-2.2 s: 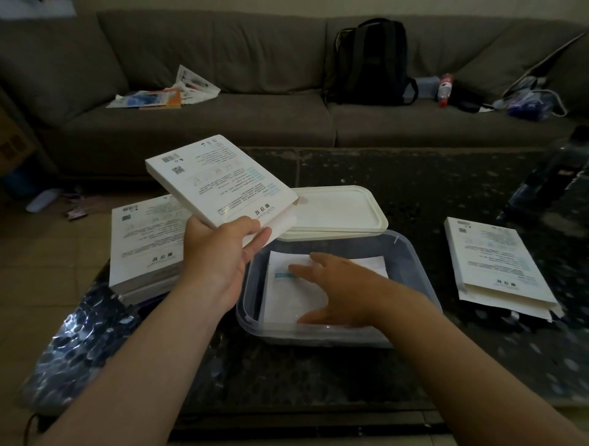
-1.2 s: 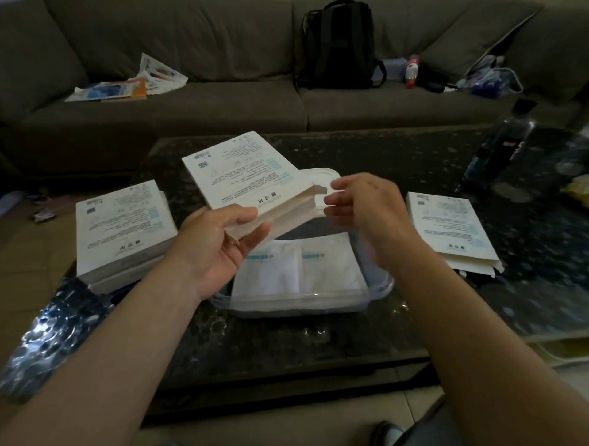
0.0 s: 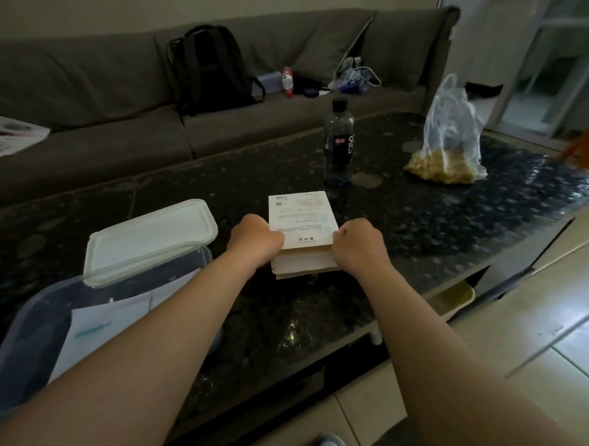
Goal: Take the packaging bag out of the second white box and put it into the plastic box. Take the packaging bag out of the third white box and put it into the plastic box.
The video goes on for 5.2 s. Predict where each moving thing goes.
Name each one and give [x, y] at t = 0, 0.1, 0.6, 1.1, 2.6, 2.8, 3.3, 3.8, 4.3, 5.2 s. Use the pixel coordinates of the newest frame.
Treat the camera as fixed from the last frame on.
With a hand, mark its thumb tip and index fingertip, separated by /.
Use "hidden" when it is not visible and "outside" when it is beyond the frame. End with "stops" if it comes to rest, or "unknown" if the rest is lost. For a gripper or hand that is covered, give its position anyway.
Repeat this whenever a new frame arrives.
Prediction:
white printed cardboard box: [303, 223] [302, 222] [299, 222] [289, 228] stops
white printed cardboard box: outside outside outside outside [101, 236] [117, 235] [135, 243] [137, 245] [134, 246] [95, 246]
left hand: [275, 238]/[274, 240] [276, 241]/[276, 241] [267, 225]/[264, 222] [40, 237]/[47, 221] outside outside [26, 297]/[22, 257] [30, 299]/[24, 260] [23, 296]/[22, 260] outside
right hand: [336, 230]/[335, 240] [334, 234]/[334, 241] [327, 215]/[329, 214] [96, 226]/[88, 227] [15, 285]/outside [47, 296]/[14, 279] [52, 308]/[32, 300] [54, 311]/[48, 305] [57, 304]/[57, 296] [16, 328]/[21, 311]

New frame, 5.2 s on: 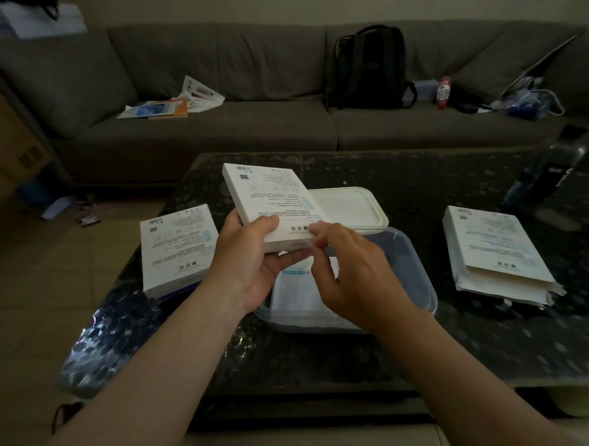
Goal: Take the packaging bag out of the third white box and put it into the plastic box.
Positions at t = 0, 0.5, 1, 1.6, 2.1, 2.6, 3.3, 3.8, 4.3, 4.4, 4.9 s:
white printed cardboard box: [274, 204] [274, 206] [286, 198] [288, 196] [286, 193] [287, 206] [289, 213] [293, 213] [272, 206] [270, 206] [265, 206]
left hand: [279, 218]/[269, 197] [276, 216]/[267, 195] [286, 214]/[275, 189] [293, 216]/[277, 187] [298, 222]/[274, 198] [289, 215]/[293, 211] [286, 217]/[293, 213] [284, 214]/[295, 212] [275, 211]/[283, 211] [273, 209]/[281, 210] [266, 207]/[277, 208]
right hand: [307, 254]/[311, 242] [311, 246]/[314, 237] [330, 223]/[338, 216] [329, 228]/[337, 212] [336, 229]/[337, 213] [342, 228]/[342, 202] [354, 201]/[339, 198] [355, 199]/[342, 195] [286, 238]/[278, 240] [282, 241]/[274, 245] [269, 243]/[274, 254]

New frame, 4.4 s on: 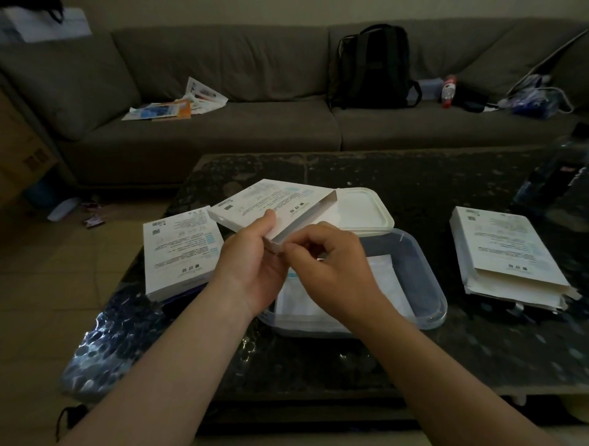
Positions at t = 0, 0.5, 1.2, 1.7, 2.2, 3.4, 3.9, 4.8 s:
white printed cardboard box: [274, 208] [269, 208] [253, 202] [256, 207] [257, 206] [256, 220] stops
left hand: [276, 211]/[285, 212] [270, 209]/[281, 209] [258, 210]/[254, 202] [258, 214]/[258, 205] [264, 217]/[261, 206] [262, 226]/[261, 219] [258, 221]/[259, 216] [262, 225]/[262, 218]
right hand: [286, 244]/[278, 248] [273, 246]/[278, 257] [292, 249]/[286, 210] [288, 245]/[284, 228] [290, 249]/[286, 232] [299, 260]/[292, 246] [301, 244]/[299, 223] [308, 251]/[303, 239]

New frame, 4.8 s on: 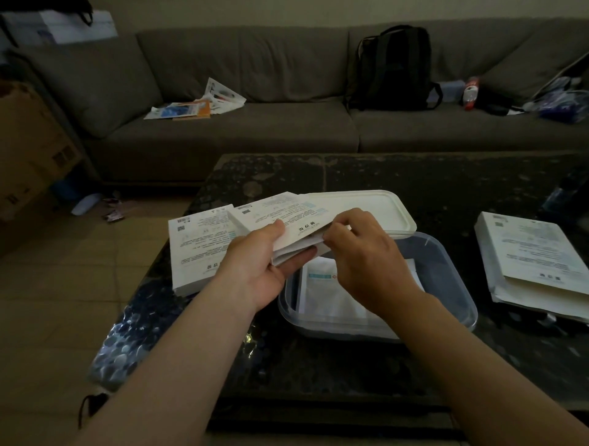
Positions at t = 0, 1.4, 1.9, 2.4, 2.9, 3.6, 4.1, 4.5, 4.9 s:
white printed cardboard box: [283, 219] [269, 212] [257, 206] [274, 210] [285, 213] [288, 217] [291, 216] [302, 210] [305, 213]
white sachet with teal label: [304, 243] [347, 209] [380, 248] [388, 292] [395, 291] [394, 291] [390, 306] stops
left hand: [288, 225]/[287, 218] [286, 227]/[280, 215] [271, 213]/[257, 203] [284, 219]/[273, 209] [292, 222]/[284, 212] [294, 223]/[288, 215] [289, 213]/[290, 211] [297, 212]/[301, 206] [302, 218]/[306, 212]
right hand: [333, 253]/[329, 240] [390, 189]/[388, 182] [394, 215]/[387, 215] [375, 249]/[372, 233] [363, 311]/[360, 271] [366, 315]/[366, 268] [339, 252]/[335, 218] [331, 253]/[334, 218] [329, 252]/[323, 237]

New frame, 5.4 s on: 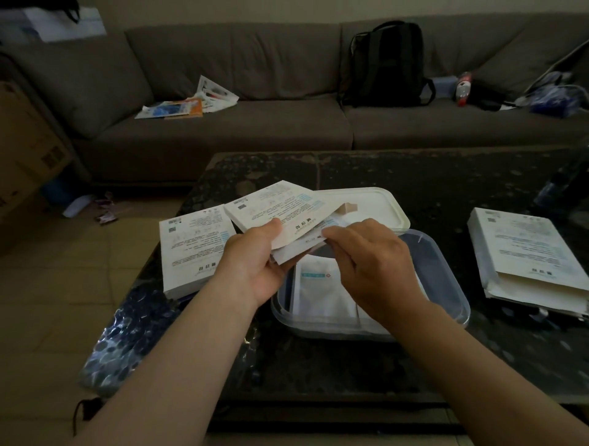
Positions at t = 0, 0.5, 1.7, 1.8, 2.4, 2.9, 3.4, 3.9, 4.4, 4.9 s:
white printed cardboard box: [283, 212] [262, 210] [254, 206] [255, 206] [261, 207] [269, 208] [270, 209] [283, 206] [284, 213] [284, 211]
white sachet with teal label: [311, 238] [329, 221] [323, 282] [323, 282] [321, 283] [321, 285] stops
left hand: [285, 222]/[283, 213] [273, 222]/[267, 210] [264, 214]/[255, 205] [264, 215]/[255, 206] [268, 217]/[263, 208] [274, 219]/[269, 209] [269, 212]/[267, 206] [279, 213]/[282, 205] [282, 225]/[283, 214] [282, 222]/[279, 212]
right hand: [333, 243]/[327, 232] [393, 199]/[388, 197] [330, 269]/[330, 228] [322, 277]/[323, 239] [321, 317]/[304, 264] [322, 319]/[305, 267] [325, 235]/[322, 218] [309, 245]/[311, 212] [322, 243]/[317, 230] [338, 237]/[337, 228]

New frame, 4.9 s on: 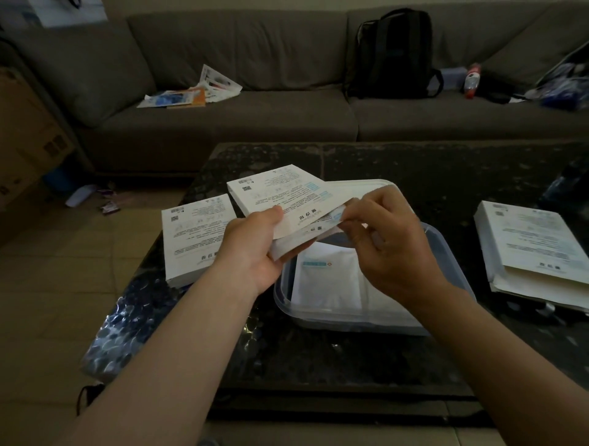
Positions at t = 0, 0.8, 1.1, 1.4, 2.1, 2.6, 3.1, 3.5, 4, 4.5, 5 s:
white printed cardboard box: [288, 200] [283, 195] [284, 194] [285, 193] [289, 195] [292, 195] [317, 193] [306, 196] [278, 191] [250, 181] [242, 182]
white sachet with teal label: [311, 232] [406, 235] [400, 262] [390, 282] [395, 279] [400, 296] stops
white sachet with teal label: hidden hidden hidden hidden hidden hidden hidden [326, 240] [323, 233] [364, 207] [340, 265]
left hand: [286, 211]/[283, 201] [288, 204]/[279, 196] [291, 202]/[281, 197] [291, 202]/[281, 195] [292, 204]/[283, 197] [289, 199]/[291, 194] [308, 200]/[311, 193] [302, 208]/[303, 200] [283, 203]/[284, 193] [259, 192]/[250, 184] [252, 191]/[243, 186]
right hand: [343, 227]/[342, 218] [440, 179]/[436, 183] [417, 215]/[417, 208] [391, 246]/[386, 224] [360, 302]/[365, 252] [353, 267]/[362, 245] [337, 247]/[343, 212] [347, 234]/[338, 217] [358, 231]/[349, 227] [406, 190]/[402, 185] [360, 232]/[361, 225]

